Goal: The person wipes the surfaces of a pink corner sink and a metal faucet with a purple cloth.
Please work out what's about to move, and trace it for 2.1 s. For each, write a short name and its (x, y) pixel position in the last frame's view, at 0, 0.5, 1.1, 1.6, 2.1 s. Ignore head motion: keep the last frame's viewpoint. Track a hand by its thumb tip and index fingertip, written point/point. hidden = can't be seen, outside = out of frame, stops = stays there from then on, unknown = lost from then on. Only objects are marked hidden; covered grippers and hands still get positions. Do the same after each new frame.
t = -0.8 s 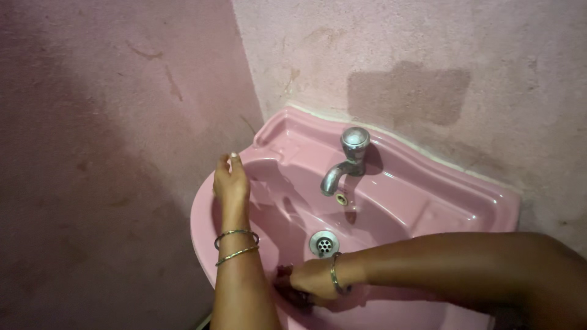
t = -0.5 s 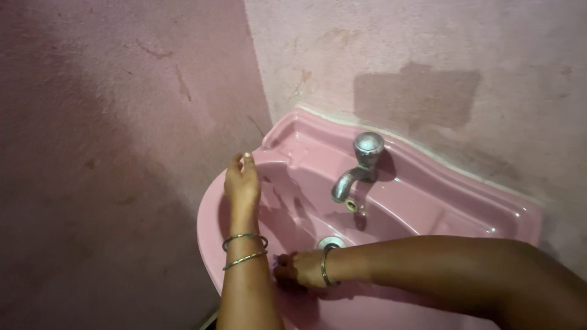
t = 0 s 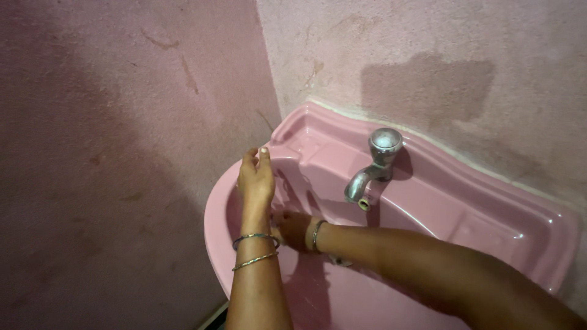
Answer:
purple cloth: (277, 223) (298, 171) (377, 204) (334, 188) (371, 254)
left hand: (264, 150)/(255, 150) (269, 154)/(258, 154) (273, 155)/(262, 155) (281, 159)/(269, 156) (342, 220)/(339, 217)
right hand: (287, 239)/(277, 227) (304, 200)/(305, 182) (410, 254)/(394, 226) (362, 229)/(344, 207) (367, 237)/(350, 237)

